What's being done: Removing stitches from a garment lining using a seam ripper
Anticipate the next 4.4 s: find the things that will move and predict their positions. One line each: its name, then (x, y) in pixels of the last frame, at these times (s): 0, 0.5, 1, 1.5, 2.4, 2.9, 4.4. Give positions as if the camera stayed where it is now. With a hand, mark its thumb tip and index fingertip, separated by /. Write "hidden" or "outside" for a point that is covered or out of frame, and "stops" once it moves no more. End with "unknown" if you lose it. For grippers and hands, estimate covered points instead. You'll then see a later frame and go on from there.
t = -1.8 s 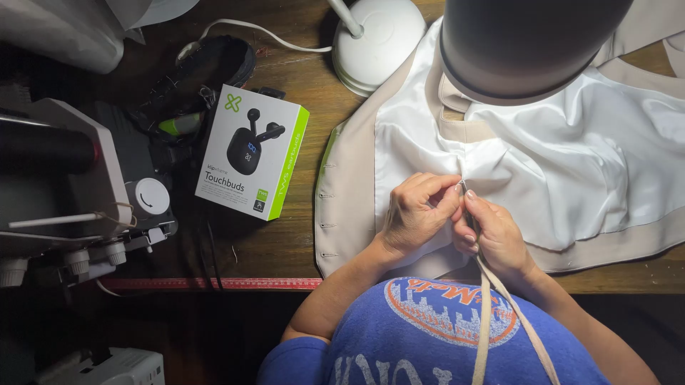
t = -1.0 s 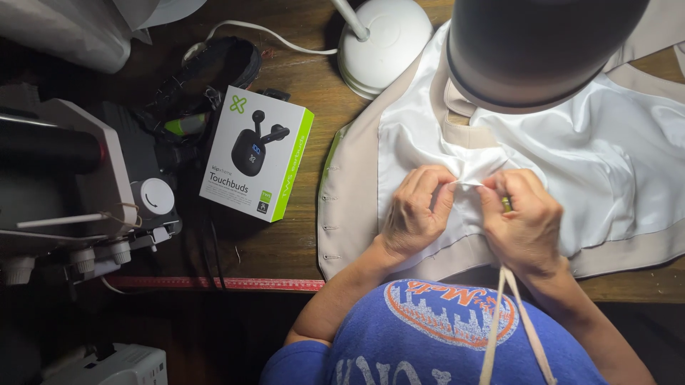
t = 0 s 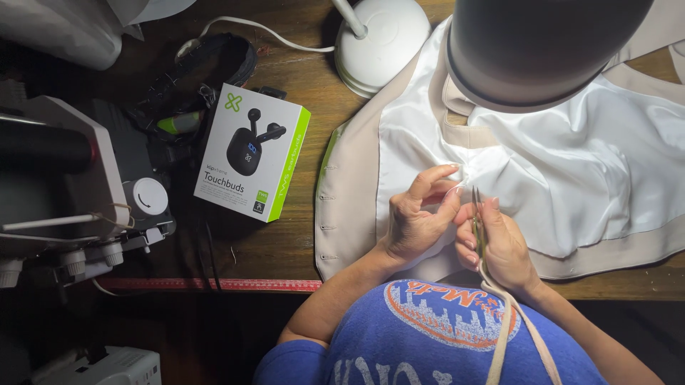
left hand: (456, 191)/(455, 168) (458, 192)/(453, 168) (459, 194)/(454, 170) (463, 192)/(460, 180) (461, 188)/(464, 182) stops
right hand: (491, 199)/(454, 221) (482, 201)/(452, 225) (482, 198)/(455, 224) (476, 194)/(462, 222) (479, 196)/(463, 225) (481, 197)/(463, 225) (480, 191)/(463, 221)

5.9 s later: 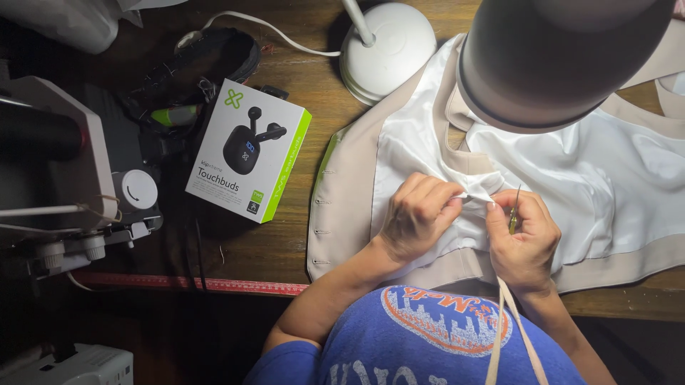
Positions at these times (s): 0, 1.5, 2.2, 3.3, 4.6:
beige vest with white satin lining: (508, 184) (503, 188) (507, 184) (496, 192) (513, 180)
green thread snips on a ribbon: (514, 216) (516, 169) (521, 169) (511, 177) (520, 203)
left hand: (454, 198)/(458, 196) (448, 242)/(411, 160) (468, 192)/(469, 184) (396, 157)/(384, 119) (453, 186)/(442, 175)
right hand: (495, 203)/(496, 206) (488, 163)/(495, 161) (490, 159)/(495, 154) (476, 179)/(489, 161) (498, 189)/(496, 183)

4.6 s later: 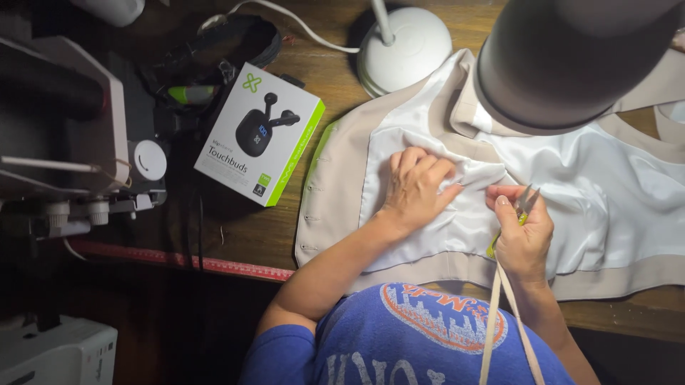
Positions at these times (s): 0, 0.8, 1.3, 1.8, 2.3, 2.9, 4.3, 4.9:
green thread snips on a ribbon: (522, 211) (463, 220) stops
left hand: (459, 189)/(448, 177) (452, 192)/(458, 188) (458, 198)/(464, 194) (458, 199)/(464, 194) (457, 200)/(464, 196) (456, 203)/(461, 196) (456, 202)/(459, 199) (448, 199)/(453, 198)
right hand: (502, 196)/(501, 189) (477, 193)/(443, 214) (479, 191)/(451, 219) (478, 193)/(453, 219) (475, 193)/(453, 220) (479, 190)/(455, 217) (473, 187)/(452, 219) (475, 197)/(452, 225)

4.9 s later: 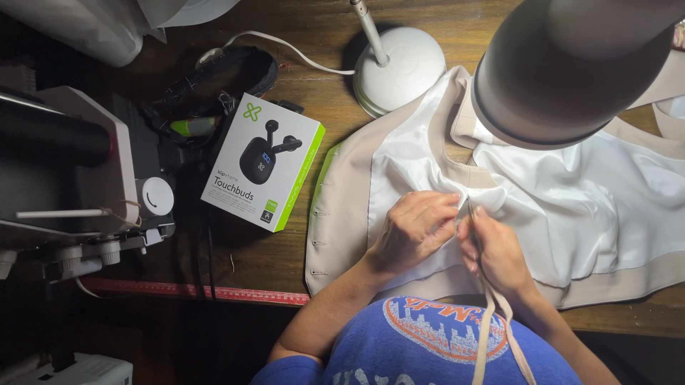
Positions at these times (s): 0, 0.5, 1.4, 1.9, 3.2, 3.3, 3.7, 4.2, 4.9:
green thread snips on a ribbon: (474, 231) (513, 218) (517, 221) (487, 236) (475, 227) stops
left hand: (453, 214)/(459, 213) (449, 217)/(455, 213) (468, 204)/(467, 200) stops
right hand: (479, 208)/(460, 238) (493, 206)/(496, 209) (488, 214)/(495, 215) (492, 214)/(459, 232) (480, 204)/(462, 233) stops

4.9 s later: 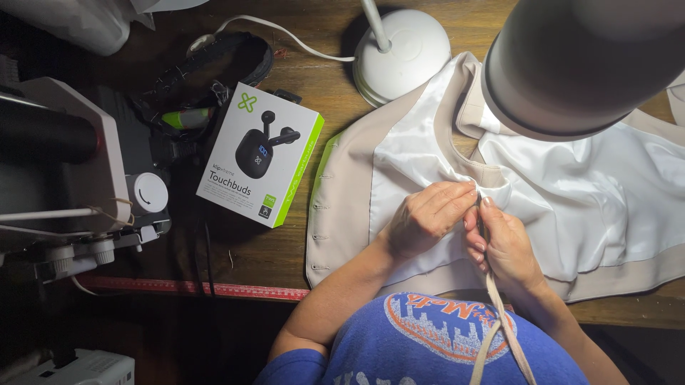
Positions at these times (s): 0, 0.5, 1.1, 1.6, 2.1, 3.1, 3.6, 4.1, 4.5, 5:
green thread snips on a ribbon: (482, 222) (480, 220) (518, 219) (520, 219) (541, 203) (514, 215) (512, 208) (508, 217) (505, 211) (500, 212)
left hand: (471, 202)/(479, 195) (471, 201)/(478, 196) (461, 200)/(454, 188) (480, 200)/(473, 196) (472, 198)/(478, 192) (476, 179)/(471, 187) (469, 217)/(445, 207) (471, 175)/(451, 172) (472, 212)/(468, 210) (473, 215)/(476, 206)
right hand: (486, 197)/(465, 226) (483, 197)/(470, 228) (490, 196)/(496, 204) (500, 198)/(500, 201) (511, 187)/(517, 186) (485, 202)/(483, 205) (489, 200)/(485, 206) (482, 211)/(478, 210) (480, 204)/(476, 209) (475, 203)/(471, 207)

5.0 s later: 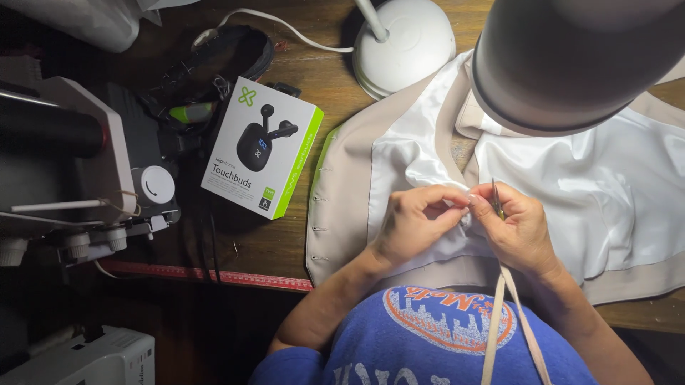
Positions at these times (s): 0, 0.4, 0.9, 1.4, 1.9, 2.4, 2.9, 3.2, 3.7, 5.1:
green thread snips on a ribbon: (498, 206) (508, 195) (503, 253) (489, 221) (492, 219) (493, 218) (492, 218) (493, 219) (529, 226) (509, 235)
left hand: (467, 208)/(469, 200) (472, 210)/(477, 186) (464, 206)/(476, 192) (469, 208)/(476, 186) (471, 209)/(475, 188) (473, 209)/(462, 185) (473, 211)/(454, 187) (472, 210)/(453, 188) (473, 214)/(462, 154) (461, 208)/(465, 200)
right hand: (472, 197)/(468, 200) (479, 190)/(479, 185) (487, 261)/(479, 224) (485, 226)/(484, 204) (487, 225)/(488, 207) (486, 221)/(487, 212) (484, 219)/(486, 208) (482, 221)/(486, 208) (492, 223)/(512, 199) (482, 219)/(484, 218)

